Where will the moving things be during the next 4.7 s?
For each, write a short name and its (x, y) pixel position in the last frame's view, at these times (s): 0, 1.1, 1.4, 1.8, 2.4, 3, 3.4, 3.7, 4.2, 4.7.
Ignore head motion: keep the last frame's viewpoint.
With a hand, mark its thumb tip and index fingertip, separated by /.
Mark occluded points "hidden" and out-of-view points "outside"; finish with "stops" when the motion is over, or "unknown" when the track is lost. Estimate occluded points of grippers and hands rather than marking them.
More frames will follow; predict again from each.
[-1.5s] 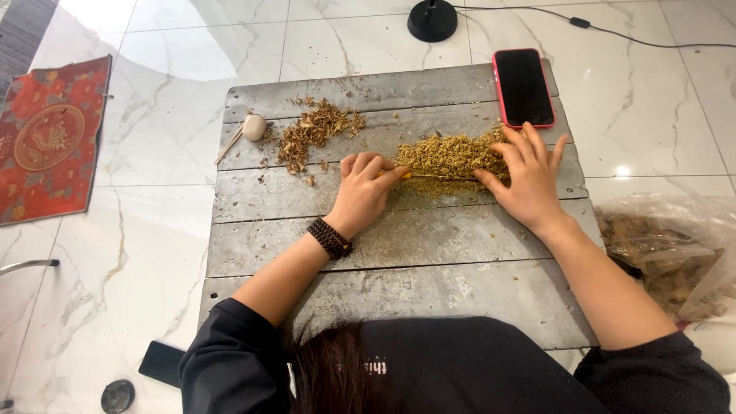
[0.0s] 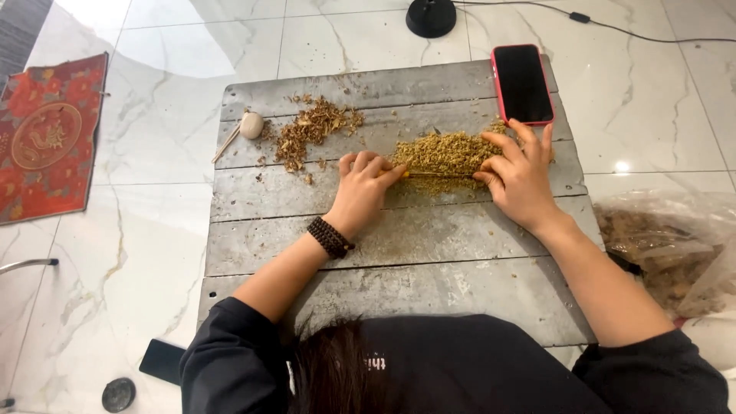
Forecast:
right hand: (468, 171)/(485, 169) (467, 174)/(483, 172) (466, 175)/(482, 171) (481, 183)/(496, 175) (467, 178)/(484, 173) (464, 177)/(481, 174) (467, 179)/(481, 176) (472, 169)/(486, 162) (470, 178)/(494, 129) (469, 176)/(500, 131)

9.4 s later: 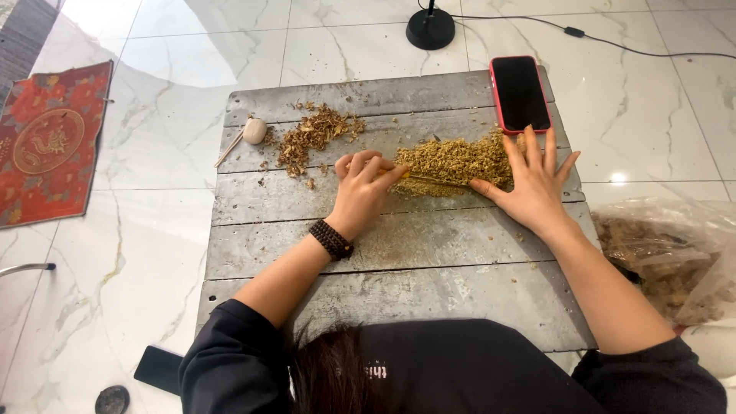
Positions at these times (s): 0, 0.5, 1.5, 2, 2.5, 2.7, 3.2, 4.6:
left hand: (395, 173)/(405, 170) (397, 170)/(409, 169) (393, 171)/(395, 158) (387, 167)/(404, 164) (390, 171)/(403, 170) (389, 170)/(401, 168) (393, 170)/(405, 167) (394, 175)/(400, 173)

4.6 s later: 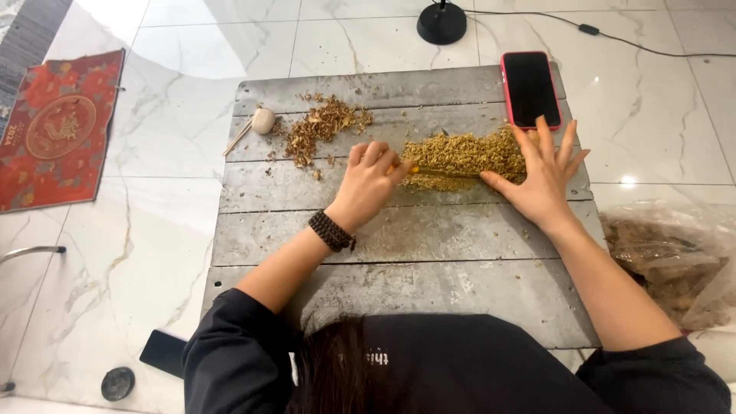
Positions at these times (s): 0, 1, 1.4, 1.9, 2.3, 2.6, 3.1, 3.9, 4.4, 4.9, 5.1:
small knife with yellow handle: (432, 171) (434, 171) (431, 177) (428, 174) (431, 174) (428, 176) (427, 177) (423, 190) (423, 180) stops
left hand: (401, 168)/(407, 166) (402, 166)/(408, 167) (403, 180)/(405, 181) (398, 175)/(397, 176) (398, 170)/(398, 172) (402, 176)/(408, 172) (402, 174)/(404, 169) (394, 188)/(395, 182) (400, 174)/(392, 174) stops
right hand: (479, 173)/(512, 131) (474, 176)/(489, 176) (476, 175)/(491, 177) (475, 176)/(488, 175) (476, 181)/(488, 181) (477, 183)/(489, 183) (479, 182)/(486, 183) (474, 189)/(479, 186) stops

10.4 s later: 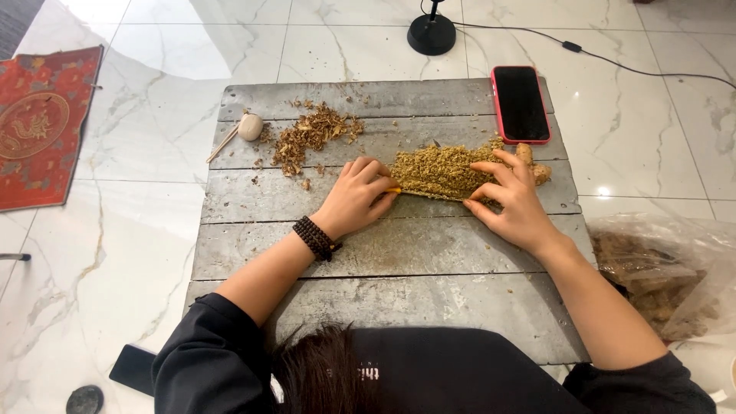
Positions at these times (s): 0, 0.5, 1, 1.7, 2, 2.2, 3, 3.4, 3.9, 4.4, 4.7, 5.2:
small knife with yellow handle: (416, 194) (417, 192) (417, 188) (417, 183) (418, 180) (419, 179) (427, 199) (426, 194) (421, 193) (417, 185) (414, 183) (410, 159)
left hand: (395, 193)/(394, 186) (394, 189)/(394, 184) (391, 180)/(390, 176) (389, 178)/(392, 173) (386, 176)/(394, 169) (386, 177)/(396, 171) (405, 197)/(409, 195) (404, 196)/(413, 195) (400, 193)/(410, 191) (392, 187)/(399, 183) (386, 180)/(391, 178) (375, 175)/(380, 165)
right hand: (466, 201)/(473, 200) (467, 201)/(474, 199) (468, 196)/(475, 196) (472, 189)/(478, 189) (474, 185)/(479, 183) (471, 189)/(475, 182) (430, 236)/(424, 197) (428, 235)/(420, 194) (434, 226)/(430, 188) (448, 213)/(452, 178) (457, 206)/(463, 177) (456, 200)/(465, 171)

